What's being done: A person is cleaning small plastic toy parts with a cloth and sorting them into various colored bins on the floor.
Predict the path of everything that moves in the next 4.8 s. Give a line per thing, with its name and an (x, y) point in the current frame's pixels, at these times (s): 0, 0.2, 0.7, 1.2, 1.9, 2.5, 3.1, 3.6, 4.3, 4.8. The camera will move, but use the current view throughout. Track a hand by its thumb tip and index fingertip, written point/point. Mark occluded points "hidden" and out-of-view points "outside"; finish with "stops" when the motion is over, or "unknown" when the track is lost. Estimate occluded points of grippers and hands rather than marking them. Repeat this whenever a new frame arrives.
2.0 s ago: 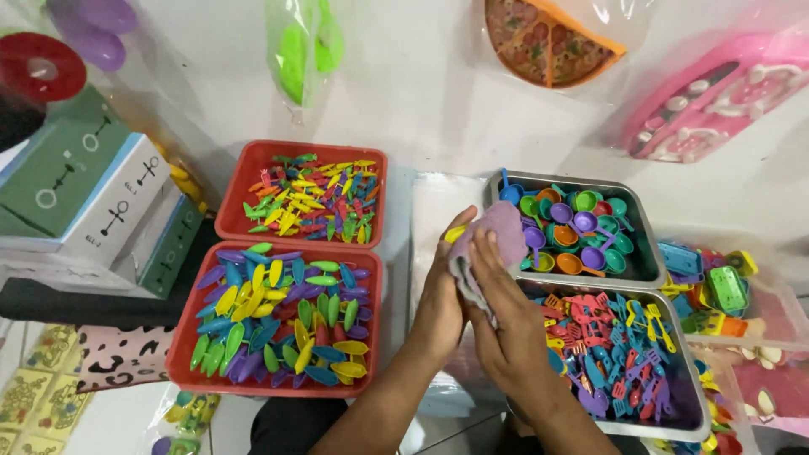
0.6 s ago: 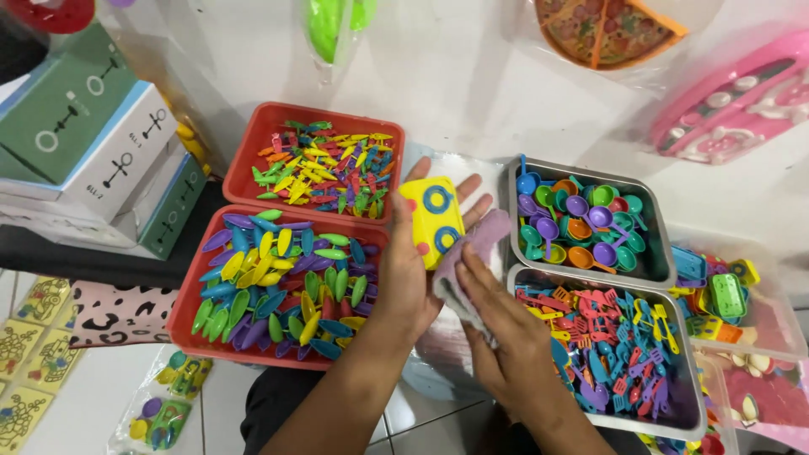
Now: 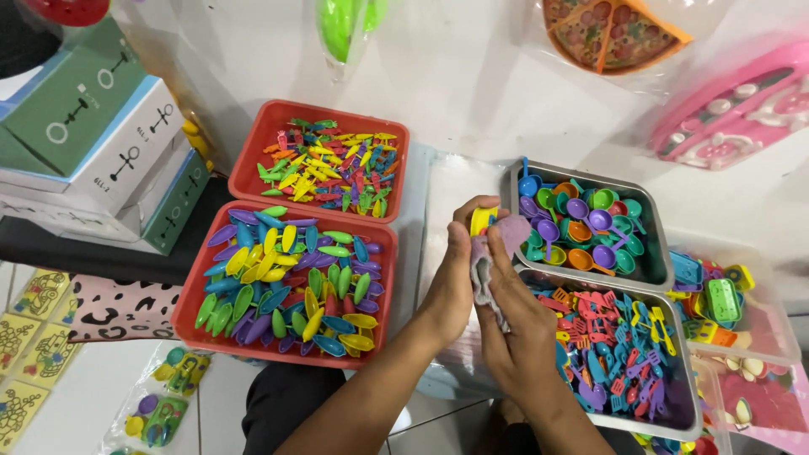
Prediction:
purple cleaning cloth: (496, 255) (504, 256) (530, 240) (527, 253) (503, 266) (486, 269) (511, 258) (525, 255) (473, 259) (485, 241)
yellow toy stove: (482, 222) (490, 225) (510, 267) (502, 270) (491, 244) (462, 232) (487, 249) (470, 240) (448, 228) (458, 226)
left hand: (444, 229)/(497, 201) (459, 231)/(503, 206) (494, 232)/(524, 219) (495, 234)/(529, 214) (478, 225)/(510, 204) (424, 207)/(469, 176) (458, 223)/(504, 199) (490, 254)/(536, 223) (409, 202)/(459, 182) (442, 225)/(490, 209)
right hand: (482, 309)/(480, 250) (488, 298)/(486, 248) (530, 250)/(529, 238) (523, 262)/(522, 256) (500, 287)/(501, 264) (482, 303)/(475, 279) (509, 270)/(505, 262) (517, 284)/(516, 259) (461, 319)/(455, 299) (497, 301)/(481, 249)

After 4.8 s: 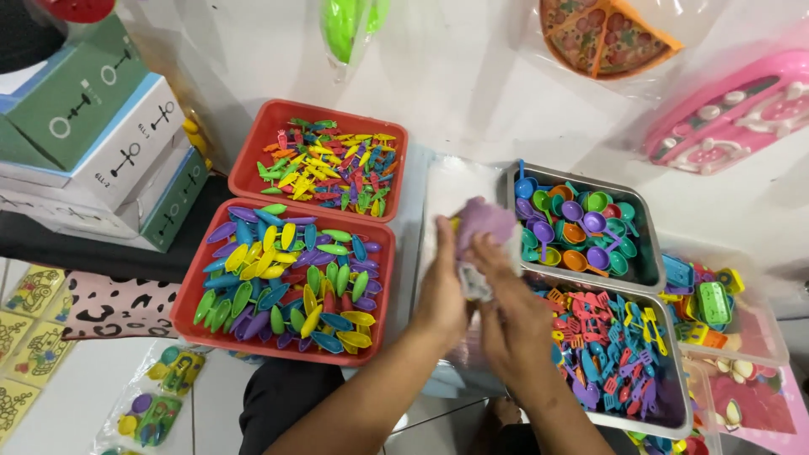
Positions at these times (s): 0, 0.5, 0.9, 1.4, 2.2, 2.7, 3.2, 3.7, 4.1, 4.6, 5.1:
purple cleaning cloth: (482, 240) (475, 267) (506, 249) (490, 265) (582, 267) (617, 300) (559, 284) (554, 274) (548, 266) (539, 281) (529, 272)
yellow toy stove: (455, 225) (475, 222) (483, 297) (469, 258) (480, 246) (449, 215) (437, 229) stops
left hand: (440, 223)/(487, 208) (450, 217)/(497, 204) (482, 236)/(516, 218) (462, 222)/(511, 197) (512, 229)/(501, 217) (478, 242)/(477, 181) (553, 277)/(545, 244) (547, 294)/(552, 282) (520, 258)/(549, 279) (538, 271)/(545, 278) (499, 253)/(514, 252)
right hand: (493, 299)/(478, 247) (480, 295)/(480, 239) (503, 271)/(511, 223) (500, 284)/(494, 240) (605, 270)/(595, 258) (617, 283)/(631, 273) (597, 277)/(567, 263) (572, 297)/(558, 258) (540, 282)/(548, 264) (531, 295)/(534, 284) (535, 304)/(542, 297)

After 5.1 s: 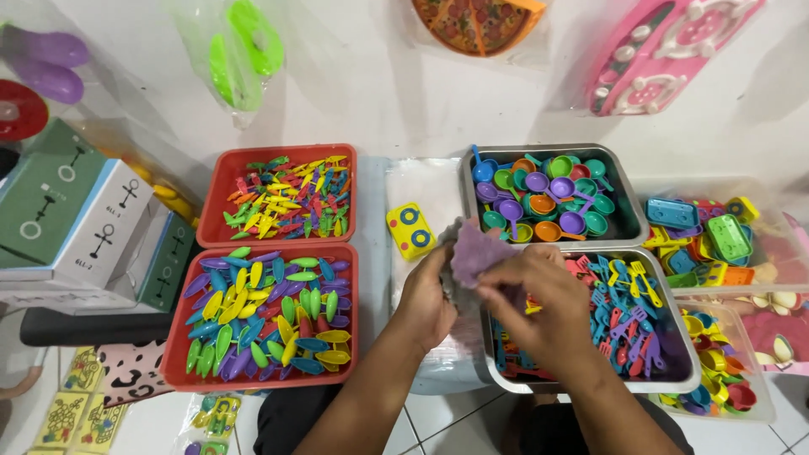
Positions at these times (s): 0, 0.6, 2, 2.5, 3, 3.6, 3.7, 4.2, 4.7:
purple cleaning cloth: (478, 255) (492, 279) hidden hidden hidden (419, 242) (415, 237) (449, 236) (441, 252)
small green toy pot: hidden hidden hidden hidden (732, 331) (452, 236) (454, 242) (490, 222) (479, 241)
left hand: (452, 243)/(472, 237) (470, 286)/(487, 259) unknown
right hand: (478, 286)/(481, 279) (493, 276)/(522, 225) (781, 308)/(771, 314) (652, 351)/(667, 341) (715, 348)/(727, 332) (451, 259)/(455, 224) (448, 262)/(452, 226) (481, 252)/(489, 206) (472, 266)/(478, 223)

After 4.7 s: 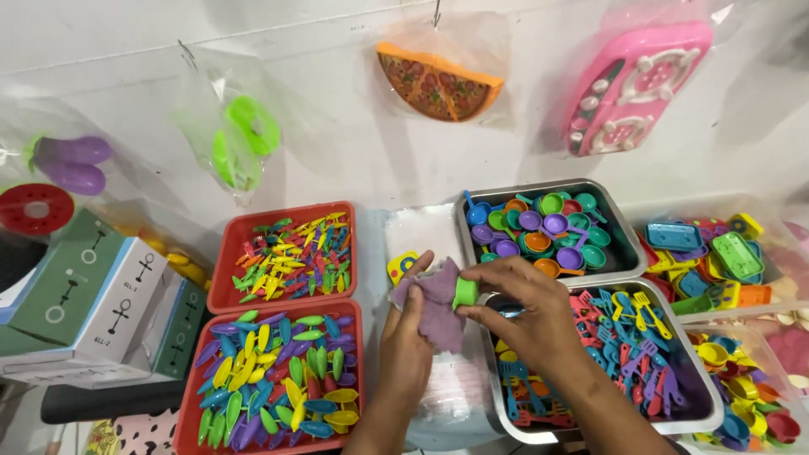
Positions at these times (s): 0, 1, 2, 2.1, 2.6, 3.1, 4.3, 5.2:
purple cleaning cloth: (432, 303) (433, 304) (441, 296) (442, 302) (441, 282) (437, 291) (460, 314) (451, 308)
small green toy pot: (465, 292) (455, 291) (461, 277) (468, 274) (443, 304) (460, 279) (461, 290) (461, 316)
left hand: (412, 288)/(427, 255) (410, 291)/(426, 291) (425, 293)/(450, 297) (431, 297)/(460, 302) (419, 292)/(447, 286) (429, 279)/(426, 316) (439, 305)/(453, 285) (441, 297)/(453, 279)
right hand: (461, 315)/(462, 275) (454, 315)/(455, 263) (451, 309)/(460, 264) (459, 302)/(471, 258) (443, 323)/(449, 276) (457, 296)/(461, 261) (458, 320)/(458, 267) (462, 327)/(452, 280)

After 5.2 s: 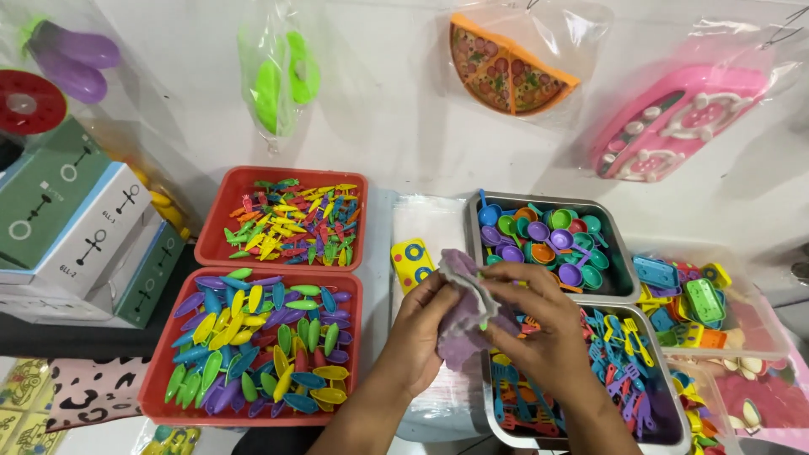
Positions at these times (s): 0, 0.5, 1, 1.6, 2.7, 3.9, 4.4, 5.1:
purple cleaning cloth: (466, 307) (458, 298) (461, 283) (454, 292) (459, 282) (464, 302) (468, 290) (460, 288)
small green toy pot: (483, 316) (478, 295) (474, 277) (480, 275) (479, 278) (490, 279) (484, 286) (480, 281)
left hand: (460, 295)/(472, 278) (451, 293)/(450, 270) (454, 292)/(462, 275) (462, 291)/(459, 271) (466, 284)/(468, 283) (475, 296)/(470, 293) (468, 301)/(479, 284) (464, 295)/(461, 266)
right hand: (480, 328)/(481, 279) (485, 317)/(484, 295) (497, 316)/(488, 295) (484, 305)/(494, 273) (481, 293)/(477, 273) (487, 296)/(491, 268) (477, 299)/(482, 290) (481, 298)/(485, 266)

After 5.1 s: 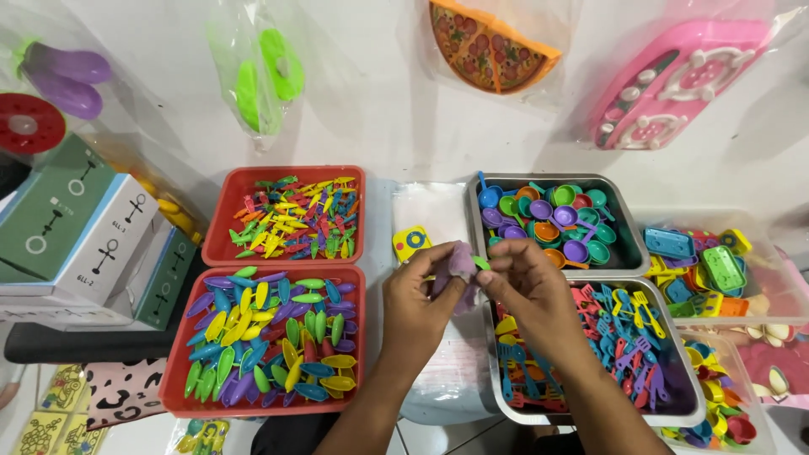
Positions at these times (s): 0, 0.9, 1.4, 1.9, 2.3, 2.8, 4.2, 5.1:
purple cleaning cloth: (460, 270) (463, 282) (437, 264) (369, 248) (372, 245) (407, 257) (465, 290) (454, 274)
small green toy pot: (482, 263) (484, 272) (504, 253) (461, 245) (458, 238) stops
left hand: (464, 278)/(460, 248) (464, 288)/(461, 267) (426, 250)/(431, 248) (358, 226)/(349, 225) (354, 237)/(354, 230) (379, 245)/(387, 232) (460, 312)/(472, 279) (451, 286)/(449, 295)
right hand: (483, 280)/(486, 247) (478, 284)/(472, 259) (512, 255)/(513, 241) (468, 235)/(465, 231) (475, 258)/(465, 238) (560, 231)/(544, 213) (487, 289)/(493, 276) (475, 293)/(476, 284)

